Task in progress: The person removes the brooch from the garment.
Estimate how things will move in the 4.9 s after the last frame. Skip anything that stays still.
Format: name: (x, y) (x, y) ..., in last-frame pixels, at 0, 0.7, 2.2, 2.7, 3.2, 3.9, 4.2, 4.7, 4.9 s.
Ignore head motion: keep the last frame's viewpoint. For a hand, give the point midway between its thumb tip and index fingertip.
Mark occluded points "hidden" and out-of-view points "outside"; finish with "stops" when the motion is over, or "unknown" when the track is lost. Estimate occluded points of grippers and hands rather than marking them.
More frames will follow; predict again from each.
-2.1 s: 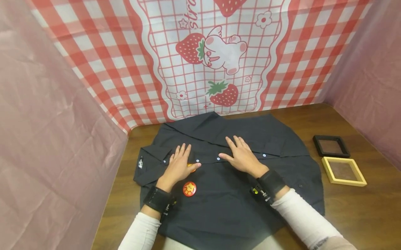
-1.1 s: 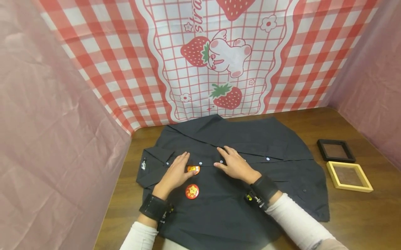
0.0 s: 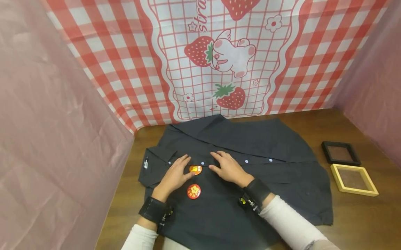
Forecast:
right hand: (214, 160) (209, 162) (203, 171) stops

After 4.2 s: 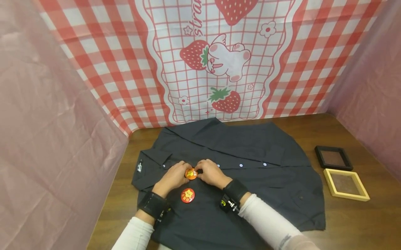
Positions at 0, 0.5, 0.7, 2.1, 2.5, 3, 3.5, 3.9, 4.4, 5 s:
round orange pin badge: (191, 174) (191, 173) (191, 172) (194, 169) (193, 168) (192, 168) (192, 167) (192, 167) stops
left hand: (195, 175) (194, 174) (194, 174) (195, 168) (194, 167) (194, 166) (192, 165) stops

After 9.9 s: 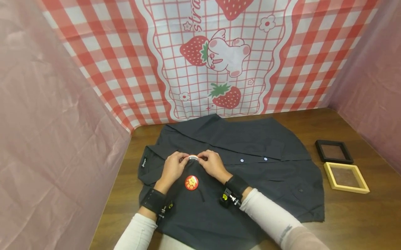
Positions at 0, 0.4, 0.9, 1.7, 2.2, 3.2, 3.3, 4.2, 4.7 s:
round orange pin badge: (194, 158) (194, 158) (196, 157) (199, 158) (200, 158) stops
left hand: (193, 157) (193, 158) (195, 158) (198, 157) (199, 157) (200, 154) stops

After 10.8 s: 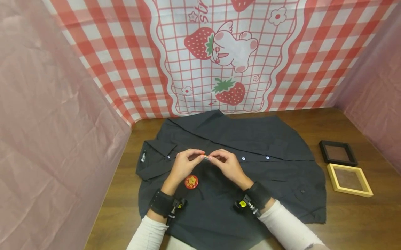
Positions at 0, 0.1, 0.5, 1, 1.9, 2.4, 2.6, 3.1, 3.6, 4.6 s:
round orange pin badge: (206, 157) (206, 157) (207, 158) (207, 160) (208, 163) (212, 163) (214, 163) (220, 162) (226, 160) (235, 157)
left hand: (208, 154) (209, 155) (209, 157) (210, 158) (210, 161) (212, 161) (213, 161) (212, 161) (209, 162) (208, 163)
right hand: (212, 157) (212, 157) (213, 160) (213, 162) (211, 165) (215, 165) (216, 166) (223, 164) (229, 163) (238, 159)

